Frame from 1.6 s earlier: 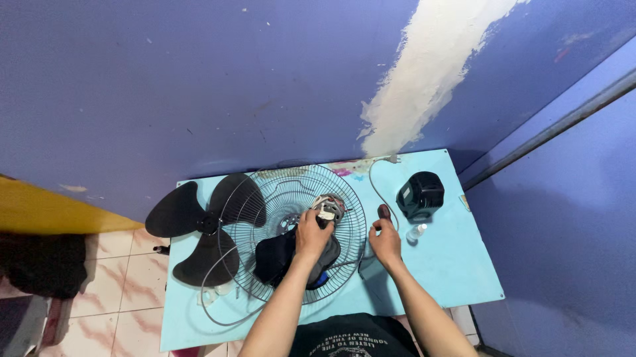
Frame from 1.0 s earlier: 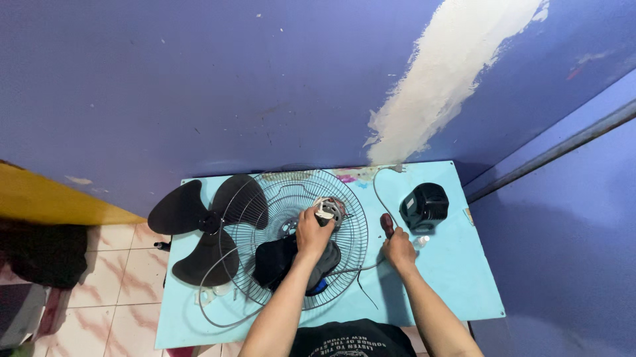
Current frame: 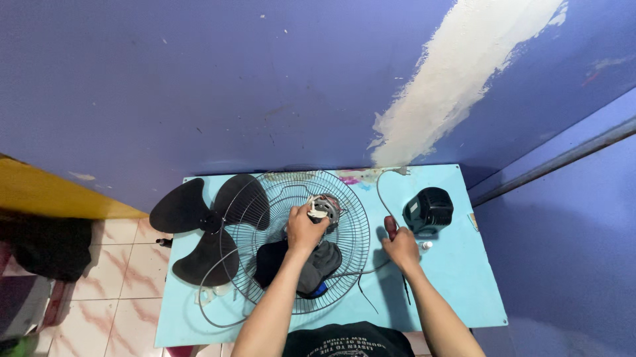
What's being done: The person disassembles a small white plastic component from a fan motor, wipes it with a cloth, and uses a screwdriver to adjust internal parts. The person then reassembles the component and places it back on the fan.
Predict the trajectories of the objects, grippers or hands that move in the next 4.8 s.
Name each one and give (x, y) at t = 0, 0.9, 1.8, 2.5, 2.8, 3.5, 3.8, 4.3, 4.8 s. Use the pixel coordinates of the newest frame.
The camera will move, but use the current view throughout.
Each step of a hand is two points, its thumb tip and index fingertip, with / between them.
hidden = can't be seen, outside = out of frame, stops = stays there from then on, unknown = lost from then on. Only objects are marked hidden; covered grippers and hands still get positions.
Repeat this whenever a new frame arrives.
red-handled screwdriver: (392, 231) (387, 235) (348, 251) (335, 255) (328, 262) (330, 257) (328, 258) (329, 253) (329, 249)
left hand: (326, 219)/(310, 208) (338, 229)/(319, 220) (332, 227)/(317, 217) stops
right hand: (386, 239)/(397, 237) (377, 237)/(397, 226) (340, 254)/(356, 248) (328, 268)/(339, 255) (319, 277)/(332, 261) (332, 272)/(328, 264) (329, 271)/(333, 260) (332, 266)/(331, 257) (335, 263)/(332, 255)

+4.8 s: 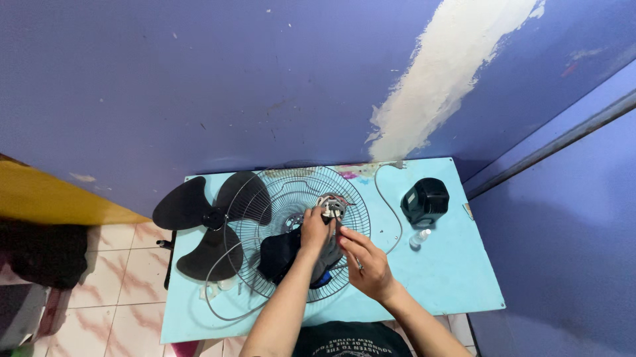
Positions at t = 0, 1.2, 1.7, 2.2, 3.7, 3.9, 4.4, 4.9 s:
red-handled screwdriver: (340, 235) (343, 231) (342, 233) (342, 236) (343, 235) (344, 235) (345, 236) (353, 243)
right hand: (346, 249)/(344, 240) (342, 254)/(344, 242) (345, 249)/(343, 241) (345, 251)/(352, 238) (347, 255)/(341, 245) (345, 251)/(347, 240) (346, 256)/(343, 243) (350, 256)/(358, 243)

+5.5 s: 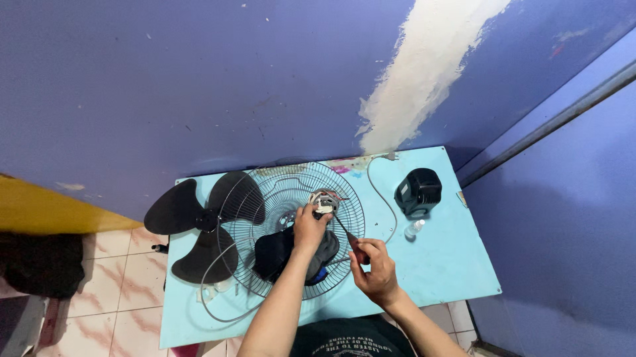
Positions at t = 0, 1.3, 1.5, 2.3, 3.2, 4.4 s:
red-handled screwdriver: (354, 242) (349, 240) (348, 238) (345, 238) (331, 251) (315, 251)
left hand: (331, 216)/(316, 207) (327, 216)/(313, 203) (327, 215)/(305, 211) (311, 215)/(309, 216) stops
right hand: (351, 253)/(361, 243) (348, 251)/(359, 242) (346, 250)/(357, 239) (343, 249)/(353, 239) (325, 258)/(336, 250) (313, 266)/(312, 253)

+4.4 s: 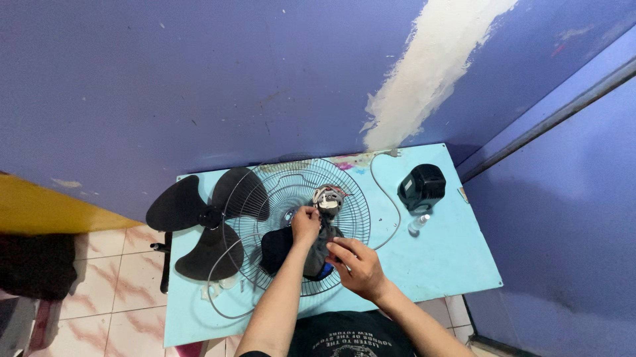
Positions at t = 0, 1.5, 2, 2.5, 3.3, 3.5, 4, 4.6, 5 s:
right hand: (331, 259)/(331, 245) (335, 263)/(328, 251) (336, 265)/(346, 249) (335, 269)/(331, 250) (339, 263)/(340, 244) (330, 262)/(338, 250) (339, 263)/(342, 246) (342, 265)/(337, 244) (334, 254)/(342, 247)

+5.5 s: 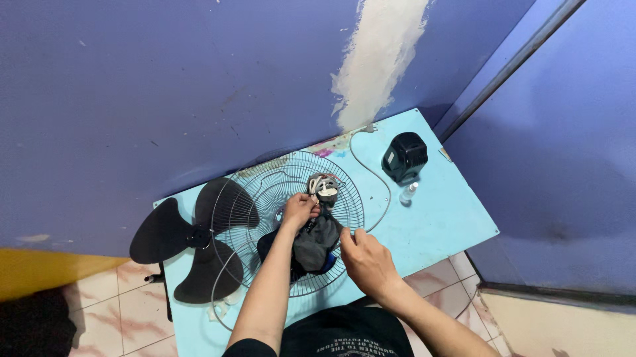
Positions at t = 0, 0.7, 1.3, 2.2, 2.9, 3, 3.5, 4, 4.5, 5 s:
red-handled screwdriver: (342, 229) (346, 227) (356, 227) (348, 230) (346, 232) (346, 232) (345, 227) (347, 224) (363, 229) (367, 230)
fan motor with white plastic gearbox and wires: (323, 188) (325, 187) (325, 185) (326, 187) (326, 187) (326, 188) (326, 189) (326, 188) (339, 188) (339, 188)
left hand: (316, 197)/(314, 198) (319, 196)/(315, 196) (321, 200)/(320, 190) (323, 207)/(324, 189) (321, 205)/(324, 189) (321, 205)/(324, 188) (322, 207)/(325, 189) (325, 210)/(325, 187) (351, 237)/(363, 217) (360, 237)/(367, 214)
right hand: (346, 249)/(345, 230) (344, 241)/(351, 229) (355, 232)/(362, 231) (350, 246)/(357, 240) (358, 251)/(357, 242) (354, 249)/(355, 241) (356, 248)/(350, 238) (354, 242)/(341, 234) (371, 240)/(361, 235) (378, 245)/(376, 236)

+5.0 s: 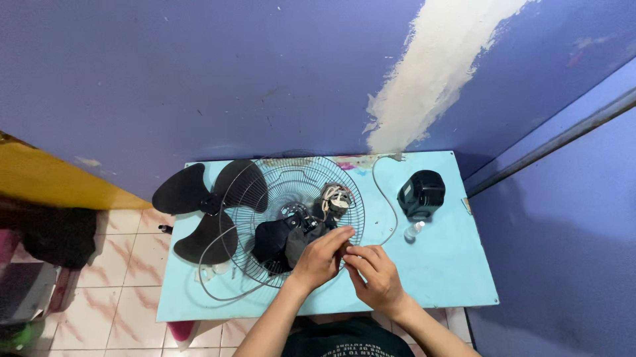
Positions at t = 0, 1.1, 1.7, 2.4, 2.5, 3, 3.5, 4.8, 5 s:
right hand: (348, 264)/(348, 255) (340, 264)/(344, 248) (341, 268)/(352, 246) (342, 267)/(354, 246) (339, 261)/(350, 245) (347, 260)/(346, 243) (361, 206)/(361, 203) (347, 197)/(352, 201) (347, 199)/(352, 202)

